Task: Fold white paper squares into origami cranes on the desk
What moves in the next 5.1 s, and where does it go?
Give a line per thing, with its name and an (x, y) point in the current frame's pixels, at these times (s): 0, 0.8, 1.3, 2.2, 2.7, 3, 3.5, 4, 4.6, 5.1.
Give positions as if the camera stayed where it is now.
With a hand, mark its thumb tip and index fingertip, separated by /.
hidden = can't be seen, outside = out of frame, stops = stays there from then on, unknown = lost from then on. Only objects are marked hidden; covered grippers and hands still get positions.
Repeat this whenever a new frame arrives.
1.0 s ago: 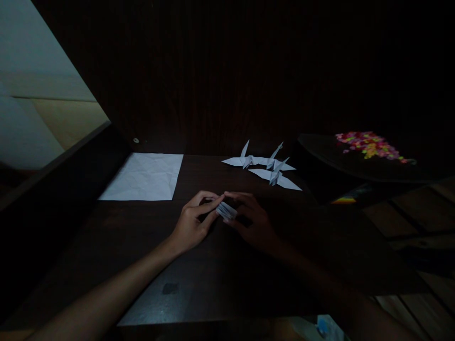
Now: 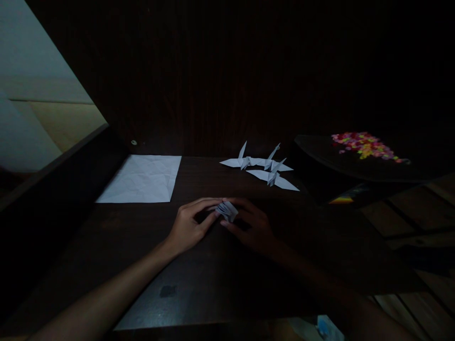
partly folded white paper crane: (226, 210) (225, 200) (222, 205) (221, 215) (221, 216) (221, 225) (221, 220) (226, 200) stops
left hand: (218, 213)/(224, 203) (223, 216)/(220, 203) (224, 215)/(221, 204) (225, 217)/(223, 216) (224, 215)/(220, 220) (222, 212)/(218, 216) (220, 209)/(216, 212) (224, 217)/(215, 189) (220, 211)/(220, 193) (222, 212)/(223, 209)
right hand: (226, 223)/(226, 223) (227, 214)/(238, 208) (224, 217)/(227, 207) (224, 220)/(231, 225) (222, 224)/(234, 230) (222, 234)/(232, 236) (221, 226)/(229, 229) (229, 210)/(230, 188) (229, 210)/(231, 184) (229, 212)/(222, 201)

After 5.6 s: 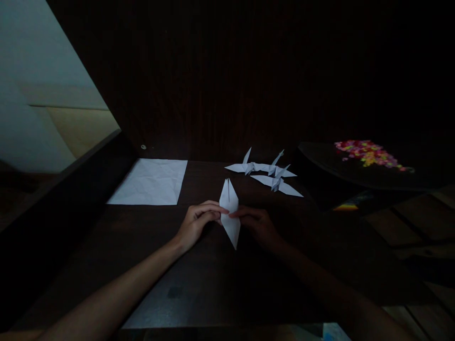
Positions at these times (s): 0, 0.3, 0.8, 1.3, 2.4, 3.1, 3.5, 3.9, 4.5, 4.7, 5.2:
partly folded white paper crane: (230, 212) (228, 214) (229, 214) (229, 212) (230, 206) (227, 199) (223, 200) (226, 209) (227, 214) stops
left hand: (220, 212)/(228, 214) (228, 216)/(223, 213) (228, 220)/(220, 203) (228, 218)/(220, 201) (222, 213)/(222, 211) (231, 221)/(233, 207) (225, 214)/(226, 214) (226, 216)/(221, 226) (227, 215)/(218, 188) (227, 218)/(220, 189) (224, 217)/(230, 213)
right hand: (238, 218)/(232, 217) (233, 216)/(235, 216) (233, 216)/(244, 209) (232, 218)/(243, 205) (233, 218)/(239, 204) (241, 214)/(231, 209) (236, 219)/(225, 206) (235, 218)/(234, 207) (231, 220)/(233, 193) (233, 217)/(232, 192) (239, 216)/(230, 215)

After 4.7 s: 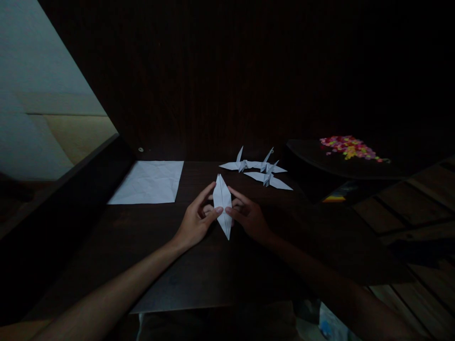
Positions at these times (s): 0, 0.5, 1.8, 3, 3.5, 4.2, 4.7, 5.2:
partly folded white paper crane: (223, 206) (224, 207) (223, 209) (222, 214) (222, 218) stops
left hand: (222, 210)/(215, 185) (219, 210)/(224, 206) (225, 211)/(219, 217) (221, 206)/(213, 213) (222, 205)/(220, 207) (221, 205)/(216, 210) (222, 212)/(220, 212) (223, 212)/(223, 211)
right hand: (227, 210)/(226, 188) (233, 208)/(225, 208) (228, 210)/(230, 203) (221, 215)/(231, 217) (221, 218)/(227, 220) (222, 217)/(229, 221) (225, 214)/(230, 220) (227, 211)/(232, 219)

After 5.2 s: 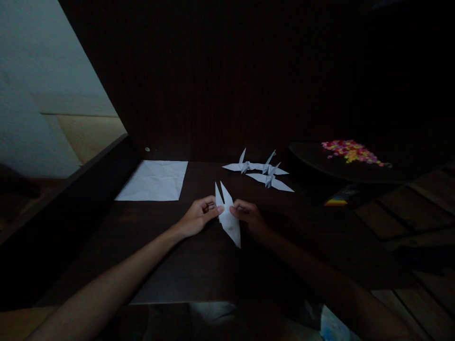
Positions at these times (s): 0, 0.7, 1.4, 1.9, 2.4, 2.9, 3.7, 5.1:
partly folded white paper crane: (227, 215) (226, 219) (228, 219) (227, 213) (227, 210) (225, 207) (226, 200) (225, 212)

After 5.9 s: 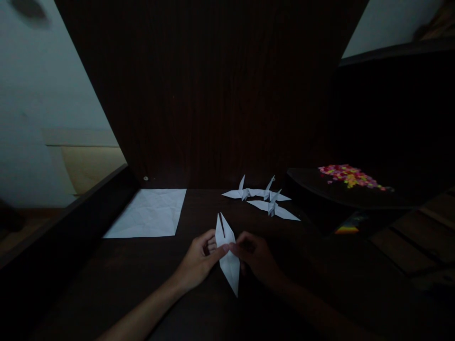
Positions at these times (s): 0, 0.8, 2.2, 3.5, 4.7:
partly folded white paper crane: (227, 253) (229, 262) (223, 269) (220, 259) (234, 240)
left hand: (231, 246)/(229, 241) (234, 256)/(235, 237) (235, 256)/(227, 266) (225, 241)/(224, 241) (226, 251)/(229, 232)
right hand: (230, 245)/(237, 252) (235, 243)/(232, 237) (236, 252)/(238, 245) (226, 260)/(233, 240) (231, 248)/(235, 238)

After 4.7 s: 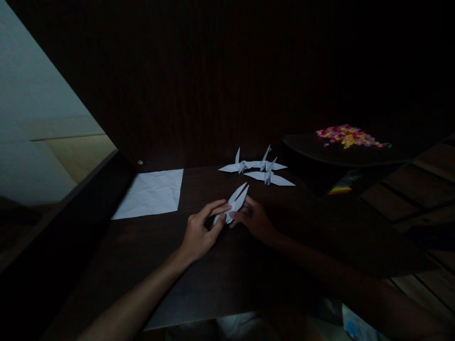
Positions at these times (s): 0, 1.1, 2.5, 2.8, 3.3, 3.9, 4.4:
partly folded white paper crane: (232, 207) (230, 226) (228, 220) (229, 216) (227, 213) (227, 215) (232, 221)
left hand: (225, 217)/(226, 201) (232, 228)/(233, 214) (233, 225)/(229, 210) (233, 221)/(229, 206) (231, 218)/(226, 206) (231, 218)/(227, 207) (238, 222)/(233, 212)
right hand: (229, 215)/(233, 206) (240, 204)/(237, 200) (242, 197)/(240, 204) (241, 198)/(240, 203) (241, 194)/(240, 194) (234, 198)/(236, 207) (236, 202)/(239, 208)

